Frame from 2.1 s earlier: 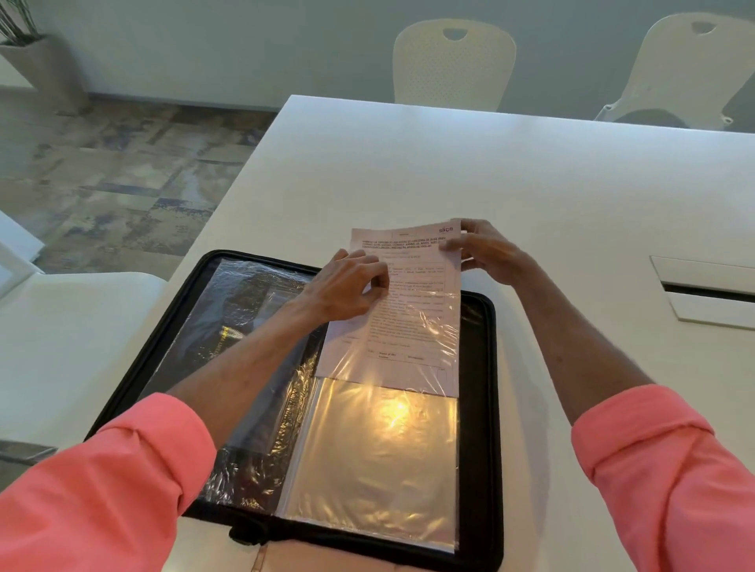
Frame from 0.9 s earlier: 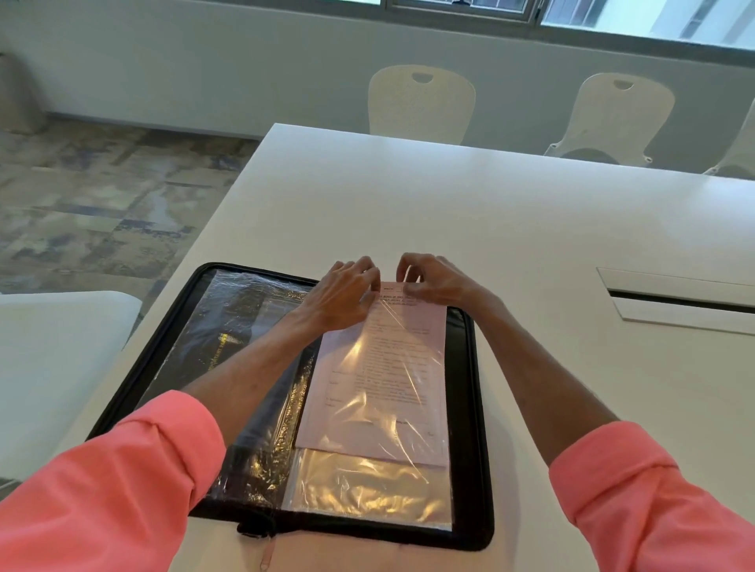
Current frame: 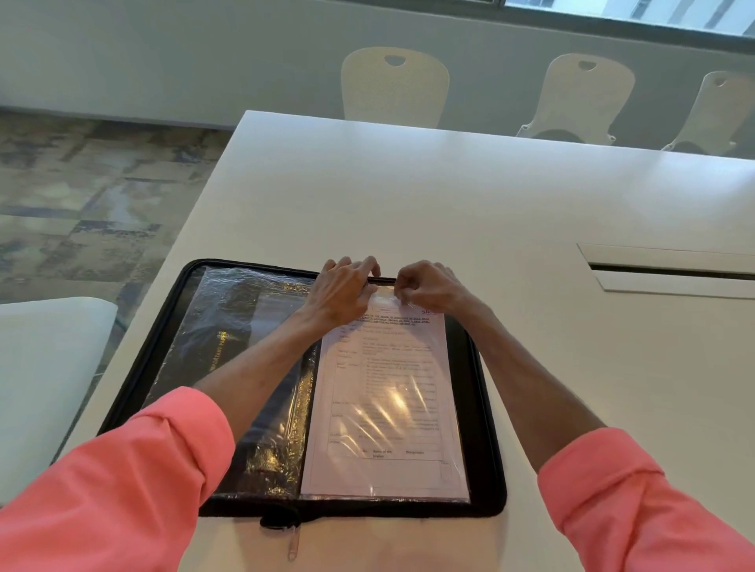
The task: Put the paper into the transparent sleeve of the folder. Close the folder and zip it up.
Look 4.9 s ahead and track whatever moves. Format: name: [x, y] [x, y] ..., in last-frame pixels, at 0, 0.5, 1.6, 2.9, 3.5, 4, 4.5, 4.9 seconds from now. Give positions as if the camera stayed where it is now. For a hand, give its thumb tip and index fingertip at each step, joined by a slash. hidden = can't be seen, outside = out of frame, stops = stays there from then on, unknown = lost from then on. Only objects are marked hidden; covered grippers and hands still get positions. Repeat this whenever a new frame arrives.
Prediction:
black zip portfolio folder: [310, 383] [310, 383] [321, 400] [312, 435] [405, 411] [414, 401] [419, 403] [414, 419]
left hand: [373, 285]/[373, 273] [352, 297]/[349, 268] [187, 392]/[164, 355] [152, 349]/[174, 303] [413, 405]/[413, 342] [414, 417]/[401, 364] [383, 434]/[378, 385] [295, 477]/[321, 449]
right hand: [406, 297]/[401, 300] [437, 280]/[432, 275] [276, 370]/[267, 347] [275, 311]/[245, 309] [468, 316]/[451, 335] [465, 402]/[481, 374] [439, 408]/[460, 370] [348, 494]/[350, 464]

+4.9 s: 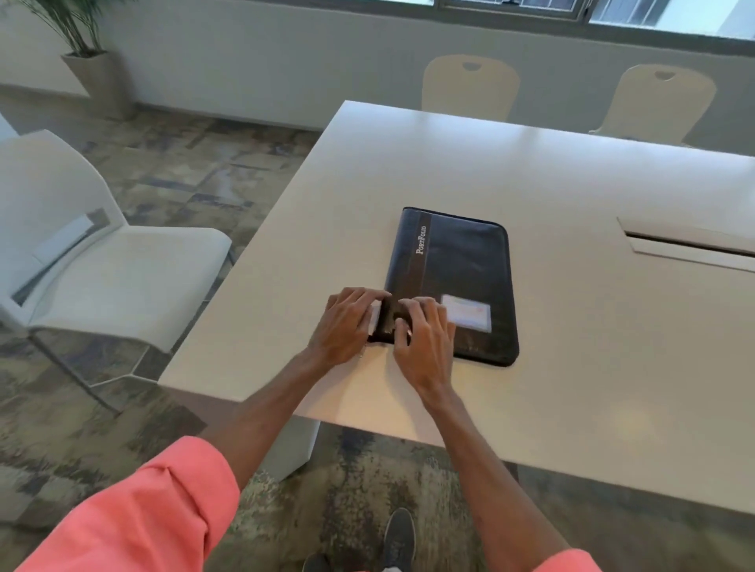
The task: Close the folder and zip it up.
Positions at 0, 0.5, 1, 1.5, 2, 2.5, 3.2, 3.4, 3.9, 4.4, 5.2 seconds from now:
left hand: [366, 307]/[384, 296] [349, 343]/[368, 332] [356, 340]/[366, 333] [349, 340]/[362, 332] [350, 338]/[363, 330] [433, 359]/[440, 311] [469, 359]/[484, 326] [467, 358]/[486, 327] [491, 351]/[487, 325] [475, 268]/[467, 243] [472, 268]/[462, 243]
right hand: [399, 324]/[403, 307] [364, 349]/[373, 350] [369, 343]/[376, 348] [400, 348]/[407, 355] [481, 362]/[486, 368] [489, 365]/[496, 370] [520, 360]/[528, 366] [525, 343]/[533, 351] [520, 306]/[529, 313] [517, 319]/[526, 320] [519, 269]/[527, 272]

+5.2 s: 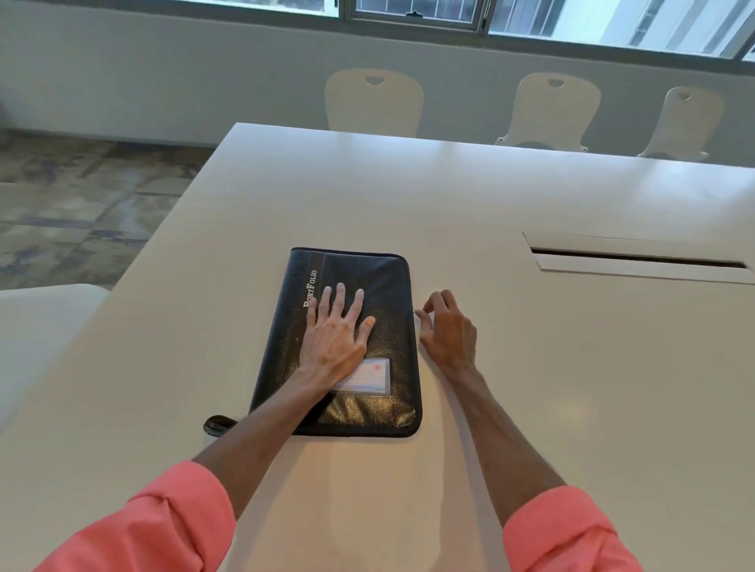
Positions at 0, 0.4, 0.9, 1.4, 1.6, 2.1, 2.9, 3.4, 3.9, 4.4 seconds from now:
left hand: [369, 317]/[357, 287] [370, 319]/[359, 287] [369, 273]/[363, 252] [379, 253]/[372, 248] [375, 253]/[367, 248] [383, 262]/[379, 254] [335, 272]/[290, 251] [333, 276]/[291, 250] stops
right hand: [421, 309]/[431, 312] [419, 277]/[429, 279] [412, 276]/[417, 277] [417, 274]/[425, 275] [414, 283]/[419, 282] [416, 263]/[422, 265] [375, 246]/[380, 244] [333, 242]/[340, 241] [300, 239]/[306, 239] [319, 237]/[308, 215]

